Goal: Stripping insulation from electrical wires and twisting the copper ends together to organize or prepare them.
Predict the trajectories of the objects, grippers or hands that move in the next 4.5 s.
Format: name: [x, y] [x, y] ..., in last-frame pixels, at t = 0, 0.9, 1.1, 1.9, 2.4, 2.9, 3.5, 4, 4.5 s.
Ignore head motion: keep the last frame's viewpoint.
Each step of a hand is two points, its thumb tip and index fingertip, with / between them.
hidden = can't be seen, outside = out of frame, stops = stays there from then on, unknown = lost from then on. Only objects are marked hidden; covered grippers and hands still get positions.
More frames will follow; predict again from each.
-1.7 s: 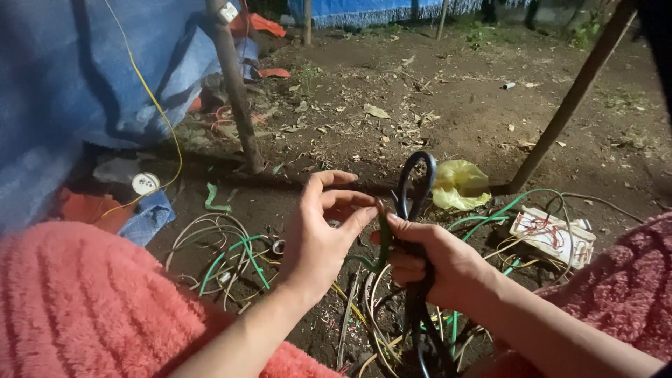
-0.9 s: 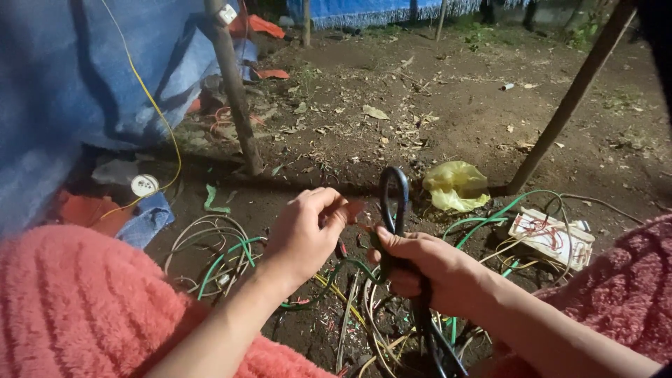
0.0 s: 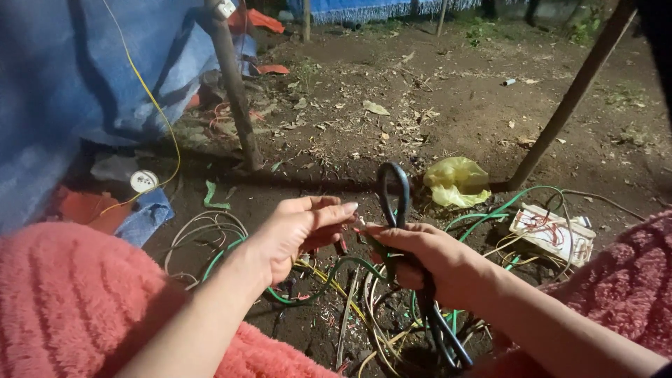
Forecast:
left hand: [345, 213]/[344, 210] [355, 192]/[345, 180] [372, 219]/[356, 184] [364, 215]/[345, 180] [365, 211]/[346, 198] [363, 223]/[344, 204] [354, 234]/[339, 211] [356, 206]/[359, 191] [368, 199]/[374, 194]
right hand: [384, 235]/[367, 245] [385, 211]/[382, 232] [385, 213]/[383, 233] [385, 219]/[376, 231] [383, 222]/[381, 239] [382, 225]/[390, 251] [381, 235]/[382, 252] [385, 223]/[387, 248] [390, 205]/[390, 234]

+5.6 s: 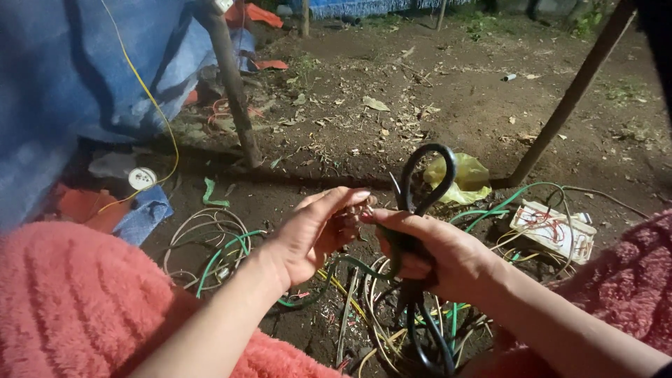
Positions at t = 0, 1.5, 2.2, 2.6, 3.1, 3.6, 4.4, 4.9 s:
large black scissors: [414, 262] [430, 259] [433, 261] [432, 262] [428, 261] [428, 258] [433, 255] [444, 246]
green cable with stripped red and white ends: [349, 259] [354, 253] [357, 258] [359, 259] [355, 261] [354, 259] [354, 260] [375, 260]
left hand: [358, 189]/[363, 197] [375, 225]/[379, 173] [380, 217]/[377, 172] [375, 202]/[365, 166] [375, 202]/[357, 179] [373, 198]/[358, 203] [367, 202]/[356, 217] [377, 207]/[382, 225]
right hand: [379, 208]/[380, 237] [398, 210]/[409, 231] [392, 210]/[398, 239] [394, 202]/[400, 231] [388, 198]/[397, 240] [394, 200]/[402, 238] [394, 205]/[400, 240] [399, 210]/[410, 241]

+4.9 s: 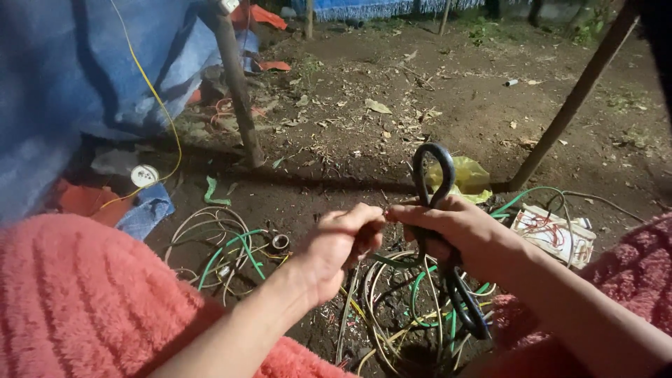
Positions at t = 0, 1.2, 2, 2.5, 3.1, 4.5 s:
large black scissors: [446, 247] [447, 260] [440, 258] [445, 260] stops
green cable with stripped red and white ends: [378, 259] [367, 267] [383, 271] [358, 261] [359, 265] [361, 269]
left hand: [380, 207]/[386, 225] [400, 240]/[392, 219] [368, 223]/[366, 224] [384, 206]/[374, 181] [386, 208]/[372, 176] [386, 242]/[399, 202]
right hand: [402, 210]/[412, 241] [407, 228]/[412, 246] [398, 223]/[405, 237] [406, 216]/[412, 235] [403, 219]/[411, 236] [405, 232]/[421, 250]

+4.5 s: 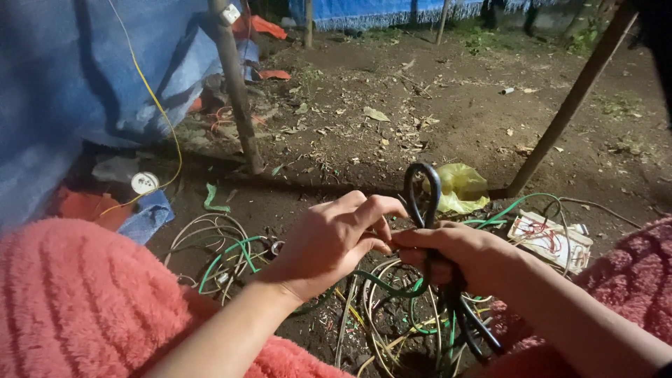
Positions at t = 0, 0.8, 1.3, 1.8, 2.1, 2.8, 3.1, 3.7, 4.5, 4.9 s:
large black scissors: [444, 268] [443, 265] [440, 265] [453, 260] [457, 256] [461, 250] [465, 246] [456, 250] [353, 303] [303, 294]
green cable with stripped red and white ends: [362, 274] [386, 271] [367, 266] [360, 272] [363, 274] [366, 257] [364, 244] [329, 243] [341, 216] [322, 186]
coiled beige wire: [401, 314] [401, 314] [401, 314] [401, 314] [401, 314] [401, 314] [401, 314] [401, 314] [401, 314] [423, 247]
left hand: [387, 247]/[400, 208] [367, 235]/[362, 225] [391, 228]/[378, 217] [382, 224]/[366, 221] [381, 219]/[365, 229] [353, 213]/[355, 222] [329, 201]/[338, 219] [381, 245]/[394, 259] [351, 205]/[364, 215] [334, 177]/[348, 174]
right hand: [406, 237]/[421, 255] [386, 225]/[401, 243] [404, 218]/[406, 234] [398, 229]/[405, 245] [400, 230]/[393, 242] [412, 215]/[419, 235] [427, 203]/[421, 212] [410, 228]/[402, 225] [374, 313]/[359, 295] [412, 285]/[408, 276]

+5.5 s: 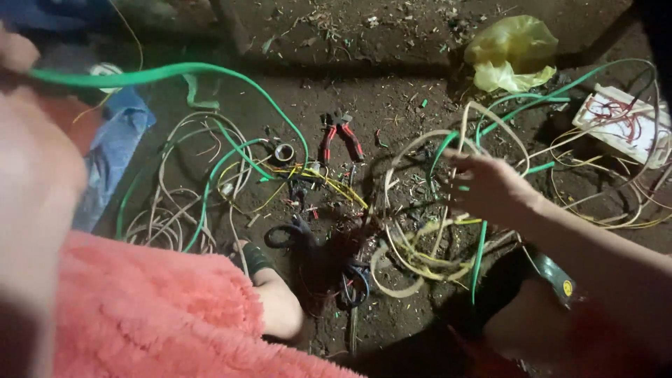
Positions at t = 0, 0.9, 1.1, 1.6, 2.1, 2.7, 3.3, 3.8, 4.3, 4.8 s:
green cable with stripped red and white ends: [215, 69] [289, 191] [318, 201] [369, 231] [345, 248] [339, 258] [343, 249] [349, 248] [347, 265] [340, 268]
green cable with plain cut end: [472, 142] [431, 157] [433, 125] [445, 147] [384, 231] hidden hidden [417, 318] [451, 311] [455, 317]
coiled beige wire: [441, 194] [413, 305] stops
left hand: [9, 51]/[20, 65] [284, 100]/[317, 115] [330, 139]/[357, 152] [403, 195]/[414, 212] [355, 182]/[354, 176] [368, 205]/[377, 186] [370, 217]/[362, 182] [384, 211]/[378, 190] [361, 216]/[368, 214] [356, 209]/[363, 215]
right hand: [458, 162]/[440, 156] [471, 139]/[458, 132] [492, 120]/[474, 104] [491, 150]/[478, 135] [394, 227]/[373, 224] [417, 179]/[401, 183] [413, 180]/[405, 200] [399, 198]/[406, 217] [388, 208]/[390, 210] [389, 214]/[391, 212]

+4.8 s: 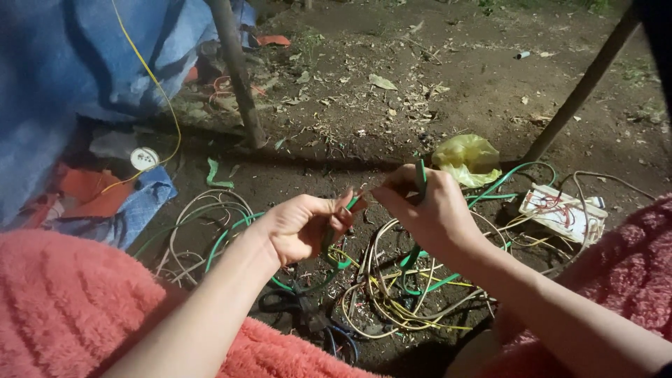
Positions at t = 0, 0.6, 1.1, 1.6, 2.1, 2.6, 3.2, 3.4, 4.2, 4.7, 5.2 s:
green cable with stripped red and white ends: [331, 252] [344, 248] [346, 257] [347, 276] [351, 274] [362, 254] [339, 254] [343, 267] [343, 258] [350, 238] [353, 238]
green cable with plain cut end: [414, 250] [421, 267] [438, 266] [433, 275] [437, 282] [446, 295] [433, 274] [435, 276] [431, 275] [436, 293] [447, 297]
left hand: [347, 193]/[354, 199] [381, 212]/[379, 202] [378, 221]/[385, 216] [363, 221]/[370, 226] [368, 231]/[380, 227] [386, 242]/[390, 233] [357, 186]/[361, 183] [366, 201]/[372, 195] [373, 210]/[374, 202] [367, 213]/[382, 210] [365, 211]/[380, 214]
right hand: [379, 196]/[381, 194] [398, 208]/[417, 217] [403, 214]/[406, 218] [398, 224]/[392, 224] [402, 231]/[399, 234] [410, 228]/[432, 243] [403, 204]/[395, 184] [401, 206]/[392, 189] [402, 207]/[401, 214] [415, 215]/[405, 224] [410, 223]/[412, 229]

